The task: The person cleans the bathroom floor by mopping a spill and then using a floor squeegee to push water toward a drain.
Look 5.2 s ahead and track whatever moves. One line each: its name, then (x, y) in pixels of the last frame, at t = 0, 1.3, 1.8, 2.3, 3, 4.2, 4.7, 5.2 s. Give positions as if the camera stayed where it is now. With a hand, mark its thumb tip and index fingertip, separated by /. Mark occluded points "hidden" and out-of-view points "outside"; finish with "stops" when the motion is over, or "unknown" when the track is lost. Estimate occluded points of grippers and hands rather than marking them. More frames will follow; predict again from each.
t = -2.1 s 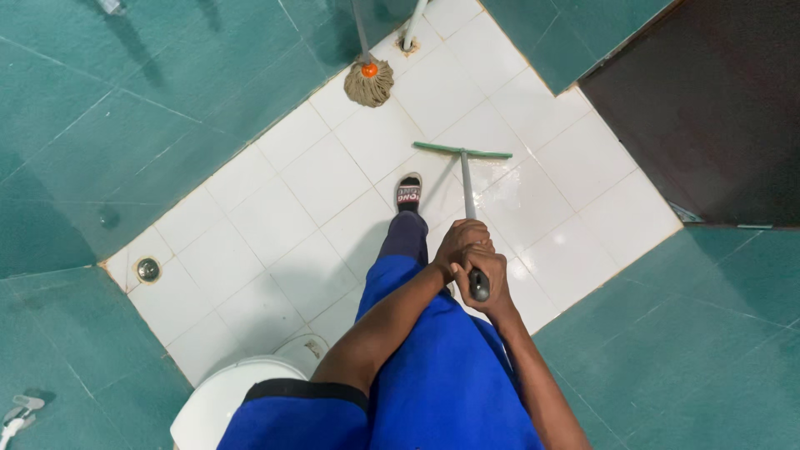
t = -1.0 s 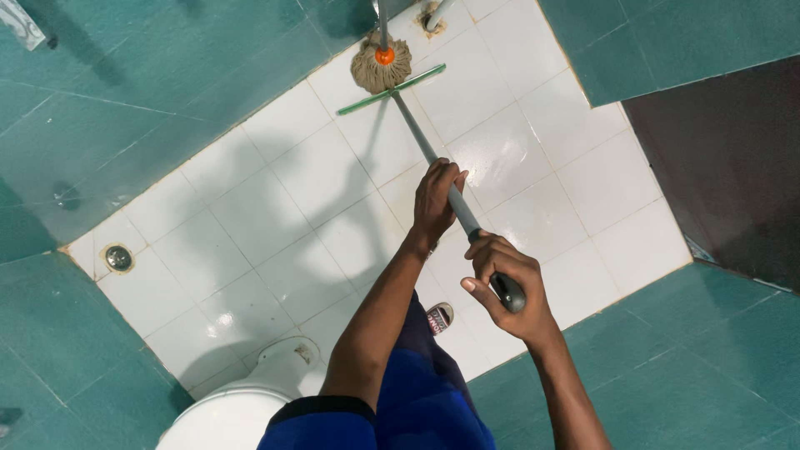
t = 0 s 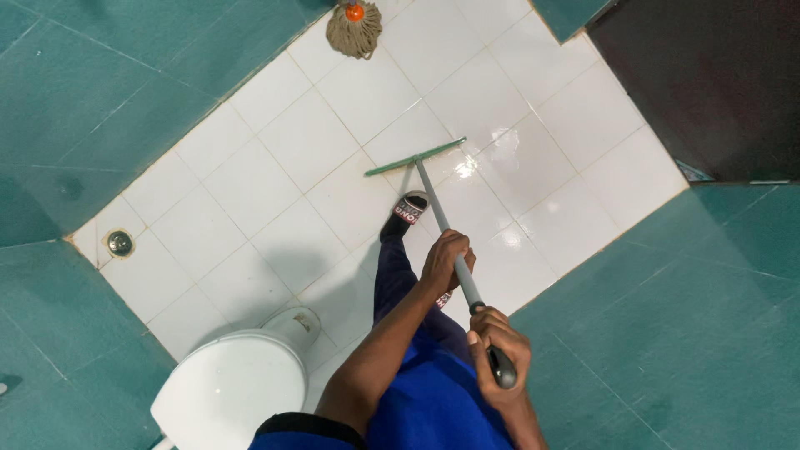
green floor squeegee with grey handle: (441, 219) (555, 142) (453, 254) (473, 190) (402, 249) (489, 151) (522, 80) outside
left hand: (471, 254)/(460, 257) (543, 215)/(528, 203) (442, 302)/(430, 293) (460, 239)/(449, 232) (387, 305)/(377, 299) (498, 191)/(491, 185) (534, 126)/(520, 125) (552, 77)/(537, 79)
right hand: (468, 331)/(484, 353) (536, 231)/(524, 254) (401, 343)/(389, 369) (386, 287)/(388, 312) (318, 368)/(313, 389) (516, 225)/(560, 215) outside outside

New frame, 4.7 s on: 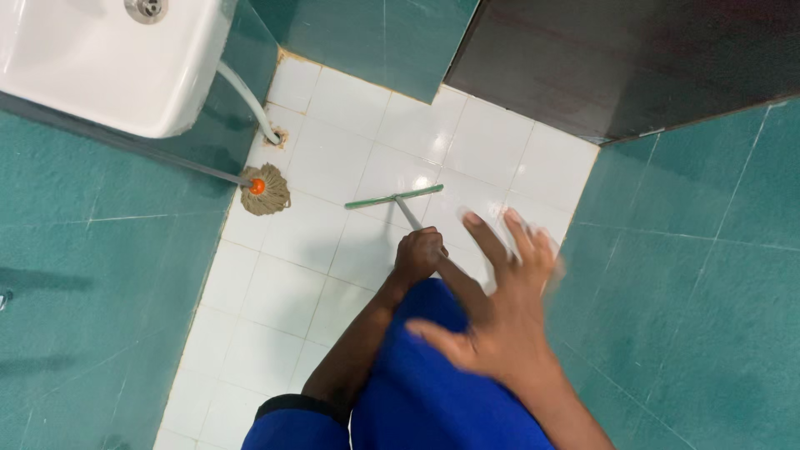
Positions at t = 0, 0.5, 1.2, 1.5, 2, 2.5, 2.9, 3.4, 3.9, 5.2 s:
green floor squeegee with grey handle: (414, 221) (404, 175) (451, 150) (509, 169) (602, 224) (620, 223) (607, 222) (554, 238) (484, 291) (540, 195)
left hand: (443, 250)/(433, 255) (435, 202)/(425, 206) (478, 104)/(468, 114) (483, 123)/(494, 133) (559, 180)/(570, 180) (608, 174)/(611, 177) (617, 168)/(624, 172) (571, 185)/(575, 187) (476, 230)/(480, 240) (548, 135)/(558, 137)
right hand: (413, 328)/(439, 266) (428, 225)/(434, 222) (509, 1)/(523, 22) (602, 1)/(585, 33) (754, 130)/(717, 120) outside/(774, 117) (795, 86)/(783, 96) (722, 109)/(711, 120) (586, 211)/(584, 206) (685, 95)/(683, 69)

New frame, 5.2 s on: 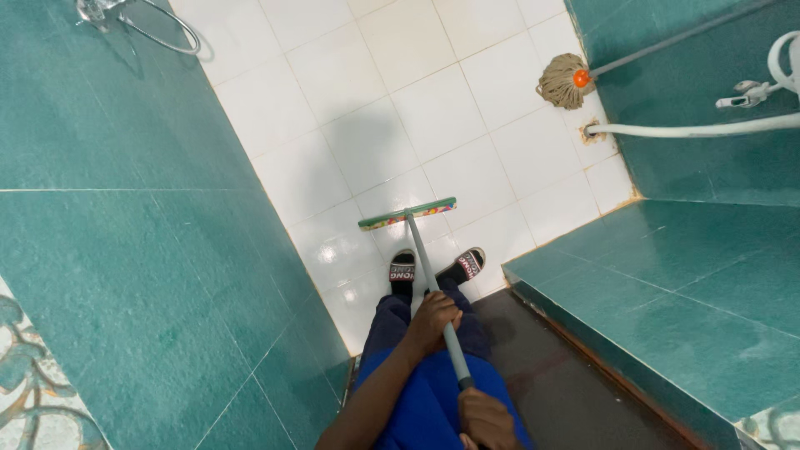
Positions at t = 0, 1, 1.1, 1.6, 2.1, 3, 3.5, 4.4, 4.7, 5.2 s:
green floor squeegee with grey handle: (428, 269) (350, 227) (339, 225) (327, 113) outside (368, 53) (424, 89) (472, 87) outside outside
left hand: (460, 315)/(451, 321) (373, 261)/(372, 256) (363, 262)/(358, 259) (355, 161)/(344, 155) (317, 74)/(291, 54) (413, 156)/(430, 146) (458, 187)/(449, 172) (487, 184)/(474, 177) (509, 97)/(498, 89) outside
right hand: (455, 426)/(474, 439) (335, 377)/(362, 370) (317, 389)/(339, 372) (294, 231)/(313, 236) outside (369, 196)/(401, 238) (438, 222)/(441, 246) (505, 176)/(503, 197) (536, 49)/(536, 71) outside

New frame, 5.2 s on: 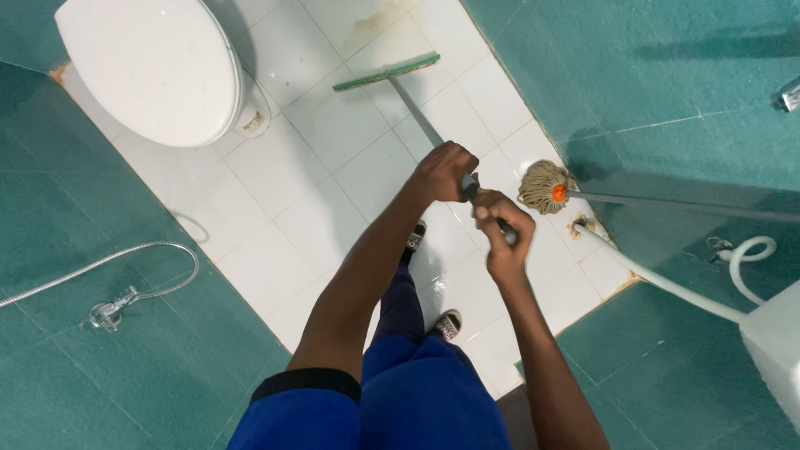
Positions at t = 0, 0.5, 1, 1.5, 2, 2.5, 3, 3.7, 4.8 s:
green floor squeegee with grey handle: (425, 127) (551, 286) (561, 268) (475, 107) outside (423, 195) (374, 298) (292, 221) outside
left hand: (470, 189)/(466, 176) (596, 371)/(597, 361) (599, 349)/(590, 337) (521, 199)/(514, 188) (478, 62)/(467, 55) (488, 212)/(477, 210) (409, 296)/(401, 291) (335, 243)/(328, 251) (335, 25)/(325, 20)
right hand: (480, 212)/(487, 228) (652, 445)/outside (655, 405)/(654, 423) (561, 208)/(564, 226) (494, 16)/(510, 36) (515, 278)/(541, 260) (432, 397)/(437, 371) (325, 331)/(339, 324) outside

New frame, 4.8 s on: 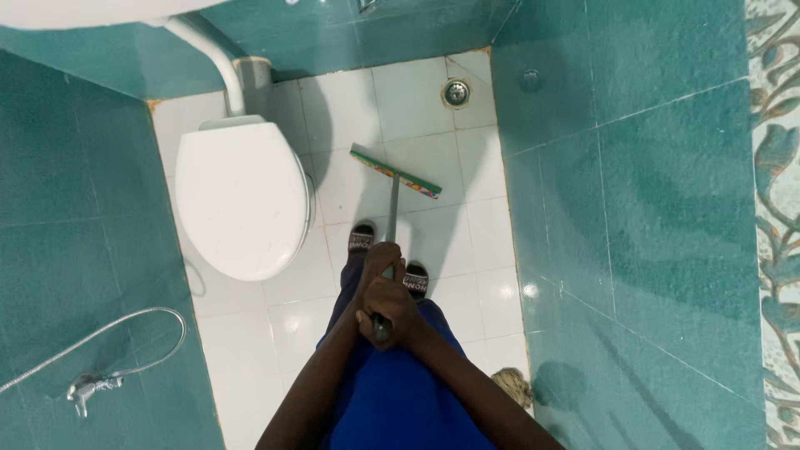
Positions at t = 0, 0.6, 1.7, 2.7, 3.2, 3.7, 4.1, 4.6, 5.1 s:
green floor squeegee with grey handle: (392, 219) (393, 180) (391, 201) (398, 179) (498, 107) (522, 47) (530, 4) (516, 24) (482, 92)
left hand: (400, 261)/(394, 260) (407, 253)/(404, 244) (382, 262)/(380, 254) (378, 248)/(381, 248) (476, 190)/(477, 182) (485, 105)/(485, 103) (491, 36)/(486, 45) (490, 63)/(495, 54) (461, 142)/(457, 142)
right hand: (361, 312)/(376, 314) (388, 241)/(385, 258) (332, 299)/(342, 301) (340, 284)/(344, 279) (462, 189)/(473, 198) (456, 49)/(485, 55) outside (436, 14)/(448, 38) (419, 119)/(428, 138)

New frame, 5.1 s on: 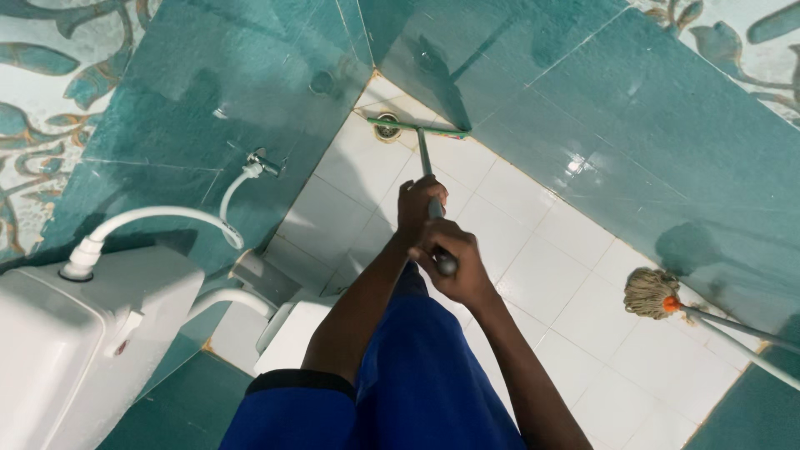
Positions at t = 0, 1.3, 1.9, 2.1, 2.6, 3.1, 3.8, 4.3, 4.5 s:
green floor squeegee with grey handle: (426, 165) (412, 199) (384, 168) (404, 170) (428, 227) (430, 247) (413, 125) (378, 95) (367, 103)
left hand: (442, 197)/(440, 201) (458, 238)/(443, 239) (444, 191)/(436, 194) (472, 202)/(465, 205) (499, 271)/(490, 271) (477, 302)/(467, 302) (433, 170)/(437, 164) (376, 132)/(383, 121) (359, 133)/(360, 131)
right hand: (411, 248)/(430, 254) (491, 291)/(483, 300) (492, 222)/(479, 247) (541, 222)/(528, 253) (583, 335)/(572, 359) (511, 365)/(521, 400) (408, 266)/(417, 254) (320, 176)/(298, 135) (294, 187)/(264, 156)

